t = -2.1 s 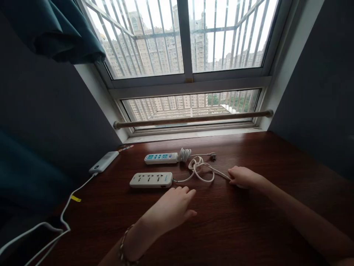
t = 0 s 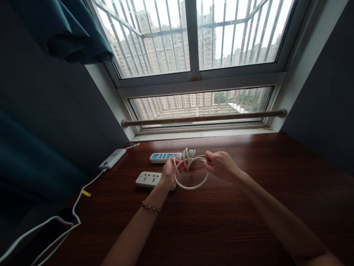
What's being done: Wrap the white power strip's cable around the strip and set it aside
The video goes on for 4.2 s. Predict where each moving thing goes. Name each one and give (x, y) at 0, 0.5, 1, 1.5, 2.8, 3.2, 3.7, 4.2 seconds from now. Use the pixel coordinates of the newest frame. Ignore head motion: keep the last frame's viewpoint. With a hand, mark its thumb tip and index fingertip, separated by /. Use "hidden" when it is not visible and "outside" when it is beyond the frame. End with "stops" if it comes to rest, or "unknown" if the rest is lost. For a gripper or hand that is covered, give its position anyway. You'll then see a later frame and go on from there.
left hand: (173, 155)/(179, 158) (183, 157)/(185, 158) (177, 157)/(180, 158) (172, 155)/(177, 156) (188, 162)/(189, 165) (192, 172)/(192, 174) (194, 175)/(190, 179) (181, 170)/(182, 171)
right hand: (206, 161)/(209, 162) (204, 164)/(202, 167) (202, 175)/(196, 166) (203, 170)/(198, 157) (196, 167)/(194, 162) (193, 164)/(195, 168) (195, 164)/(197, 168) (200, 159)/(200, 166)

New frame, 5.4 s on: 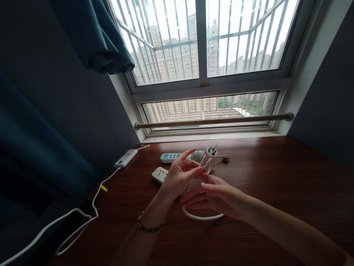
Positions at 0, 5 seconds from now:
white power strip with cable: (165, 177) (186, 180)
left hand: (204, 169)/(196, 149) (197, 171)/(202, 162)
right hand: (201, 184)/(189, 179) (253, 147)/(256, 145)

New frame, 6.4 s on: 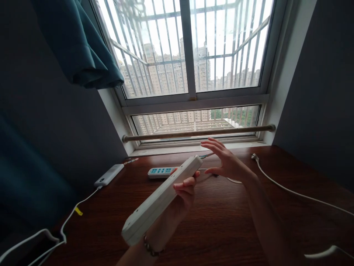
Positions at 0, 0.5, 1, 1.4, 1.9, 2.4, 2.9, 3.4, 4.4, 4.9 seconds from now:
white power strip with cable: (163, 198) (173, 159) (177, 171) (156, 163) (162, 160) (182, 174) (185, 168) (179, 167) (193, 170) (177, 167)
left hand: (184, 171)/(195, 169) (194, 168)/(201, 188) (177, 177)/(184, 158) (161, 168)/(159, 153) (171, 163)/(161, 158) (184, 178)/(185, 169) (189, 177)/(186, 155) (182, 170)/(177, 158) (200, 184)/(193, 160) (185, 171)/(174, 159)
right hand: (205, 171)/(202, 145) (204, 157)/(203, 153) (194, 163)/(205, 169) (195, 178)/(196, 163) unknown

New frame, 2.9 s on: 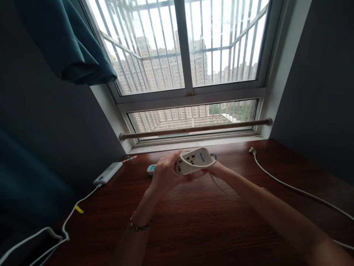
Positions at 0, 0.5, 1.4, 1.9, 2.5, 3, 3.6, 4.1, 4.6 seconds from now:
white power strip with cable: (184, 164) (177, 163) (192, 166) (176, 163) (192, 176) (195, 165) (185, 168) (192, 167) (184, 162)
left hand: (188, 172)/(183, 152) (180, 166)/(175, 154) (199, 179)/(191, 156) (183, 167)/(172, 156) (200, 185)/(196, 171) (201, 180)/(186, 161) (189, 160)/(188, 162) (200, 174)/(195, 160) (192, 163)/(186, 160)
right hand: (192, 160)/(192, 165) (206, 191)/(204, 197) (190, 169)/(191, 172) (218, 206)/(214, 206) (196, 156)/(196, 157) unknown

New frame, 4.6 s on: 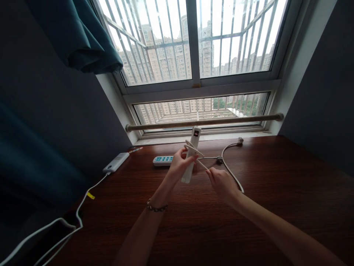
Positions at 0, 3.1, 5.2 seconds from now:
white power strip with cable: (191, 154) (196, 157) (183, 150)
left hand: (200, 155)/(193, 152) (202, 160)/(200, 157) (190, 155)/(188, 151)
right hand: (208, 171)/(210, 177) (218, 163)/(221, 168) (239, 174)/(241, 173)

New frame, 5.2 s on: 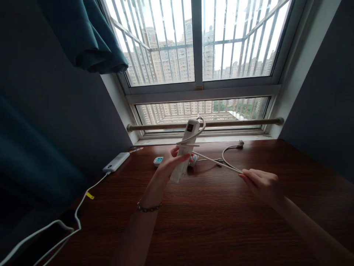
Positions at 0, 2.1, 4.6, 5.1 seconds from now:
white power strip with cable: (185, 151) (210, 156) (213, 168) (209, 162)
left hand: (193, 155)/(191, 152) (215, 168)/(205, 158) (207, 190)/(206, 164) (201, 168)/(207, 171)

